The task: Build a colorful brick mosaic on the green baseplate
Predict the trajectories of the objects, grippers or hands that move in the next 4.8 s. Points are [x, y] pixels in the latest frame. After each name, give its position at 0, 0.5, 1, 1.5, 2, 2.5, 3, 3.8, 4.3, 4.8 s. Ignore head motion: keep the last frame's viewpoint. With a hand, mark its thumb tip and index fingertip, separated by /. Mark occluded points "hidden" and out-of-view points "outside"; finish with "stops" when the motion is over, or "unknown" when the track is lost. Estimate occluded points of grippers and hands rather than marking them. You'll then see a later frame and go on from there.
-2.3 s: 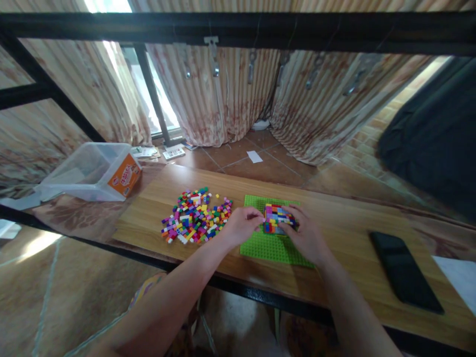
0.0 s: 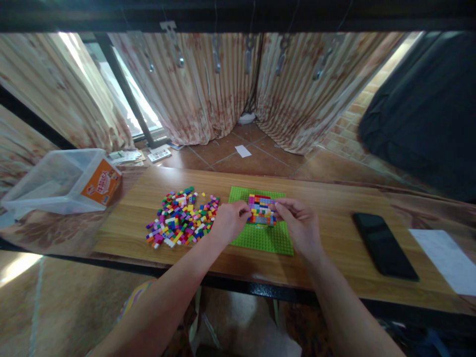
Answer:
left hand: [249, 213]/[249, 216] [246, 218]/[248, 218] [244, 219]/[250, 215] [245, 211]/[252, 215] [253, 211]/[252, 212] [252, 211]/[251, 212] [227, 197]/[230, 202] [201, 214]/[211, 211] [207, 220]/[211, 219] [247, 216]/[245, 220]
right hand: [276, 204]/[275, 204] [270, 211]/[267, 210] [258, 213]/[255, 214] [255, 212]/[252, 212] [256, 212]/[254, 214] [257, 214]/[253, 217] [266, 209]/[263, 210] [265, 210]/[264, 210] [264, 209]/[262, 210] [248, 223]/[244, 215]

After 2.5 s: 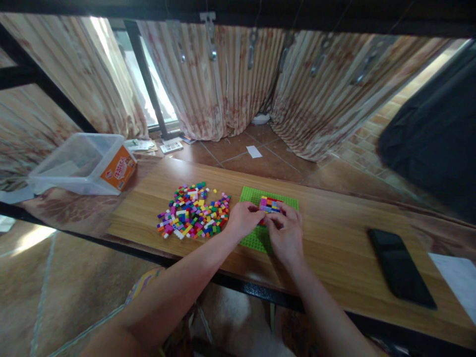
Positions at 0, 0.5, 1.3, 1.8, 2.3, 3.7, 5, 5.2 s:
left hand: [263, 213]/[261, 214] [240, 197]/[242, 201] [212, 210]/[221, 208] [218, 216]/[221, 216] [260, 218]/[257, 221] [259, 215]/[260, 219] [267, 213]/[260, 211] [268, 213]/[260, 211]
right hand: [268, 217]/[264, 219] [278, 213]/[275, 214] [278, 214]/[275, 214] [277, 213]/[274, 214] [260, 225]/[257, 216] [270, 216]/[269, 215] [274, 214]/[272, 212] [273, 214]/[272, 212]

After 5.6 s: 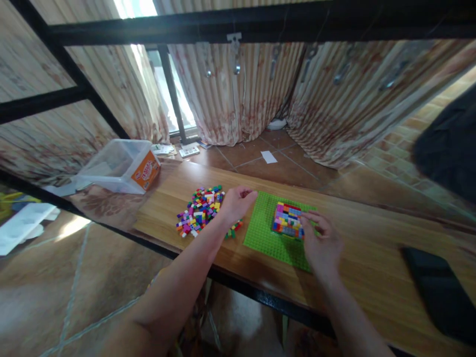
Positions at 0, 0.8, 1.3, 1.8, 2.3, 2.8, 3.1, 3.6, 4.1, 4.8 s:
left hand: [256, 193]/[257, 198] [174, 163]/[177, 166] [166, 166]/[168, 168] [169, 165]/[171, 168] [166, 164]/[168, 170] [168, 166]/[171, 171] [170, 166]/[171, 172] [177, 168]/[178, 172] [180, 170]/[182, 174] [270, 211]/[272, 214]
right hand: [305, 218]/[301, 216] [186, 245]/[181, 230] [205, 233]/[208, 223] [212, 229]/[210, 230] [178, 239]/[175, 229] [195, 226]/[192, 225] [211, 230]/[209, 225] [221, 196]/[224, 196] [218, 197]/[220, 201] [270, 209]/[271, 207]

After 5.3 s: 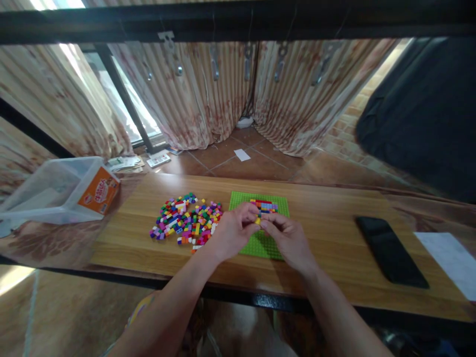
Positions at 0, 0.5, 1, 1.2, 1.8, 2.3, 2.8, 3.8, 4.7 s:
small yellow brick: [257, 221] [250, 217] [245, 214] [246, 215] [247, 217] [248, 215] [259, 219] hidden hidden
small yellow brick: hidden [285, 211] [264, 219] [264, 220] hidden hidden hidden hidden hidden
left hand: [260, 225]/[261, 218] [252, 221]/[256, 221] [244, 217]/[248, 218] [245, 219]/[249, 219] [244, 219]/[250, 220] [247, 219]/[254, 217] [263, 224]/[261, 208] [248, 216]/[253, 212] [249, 218]/[255, 219]
right hand: [261, 221]/[257, 224] [285, 213]/[283, 215] [266, 218]/[264, 218] [266, 219]/[265, 219] [263, 219]/[266, 220] [266, 218]/[268, 220] [262, 220]/[259, 223] [267, 221]/[268, 221] [264, 220]/[268, 223]

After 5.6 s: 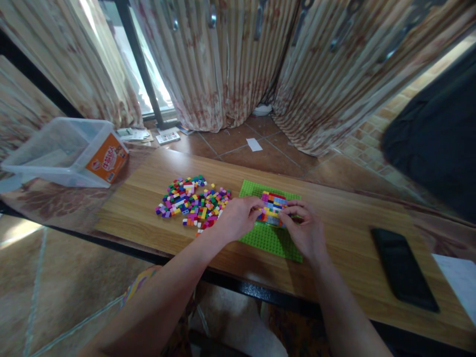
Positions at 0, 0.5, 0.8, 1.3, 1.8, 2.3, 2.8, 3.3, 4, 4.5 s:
small yellow brick: hidden hidden [271, 211] [279, 215] stops
left hand: [259, 211]/[265, 212] [261, 211]/[269, 210] [271, 215]/[275, 214] [275, 215]/[276, 212] [259, 208]/[262, 207] [260, 209]/[263, 209] [261, 210]/[263, 211] [259, 211]/[261, 210] [216, 200]/[222, 194] [234, 200]/[237, 204]
right hand: [280, 212]/[279, 216] [283, 210]/[280, 211] [274, 215]/[270, 213] [284, 216]/[280, 214] [284, 218]/[279, 207] [291, 214]/[290, 205] [282, 211]/[288, 202] [280, 211]/[288, 203] [286, 206]/[287, 203] [296, 207]/[294, 204]

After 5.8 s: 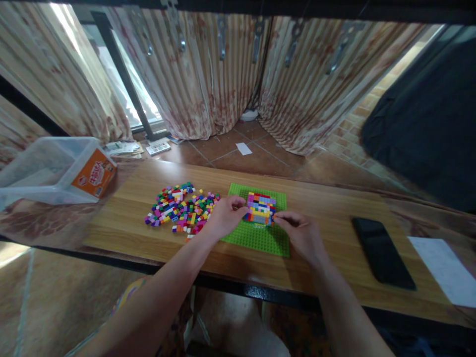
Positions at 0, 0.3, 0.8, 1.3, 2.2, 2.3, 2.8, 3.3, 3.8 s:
small green brick: hidden hidden hidden hidden hidden hidden [260, 206] [262, 211] [281, 215]
left hand: [246, 209]/[248, 207] [248, 210]/[251, 209] [249, 212]/[251, 211] [211, 198]/[216, 194] [217, 201]/[223, 199] [218, 199]/[224, 198] [257, 211]/[259, 206] [262, 215]/[262, 212] [248, 211]/[251, 210]
right hand: [273, 218]/[272, 218] [270, 216]/[270, 216] [267, 216]/[274, 217] [271, 214]/[273, 218] [278, 211]/[277, 214] [278, 210]/[279, 213] [262, 215]/[261, 209] [265, 214]/[262, 214] [281, 213]/[279, 212]

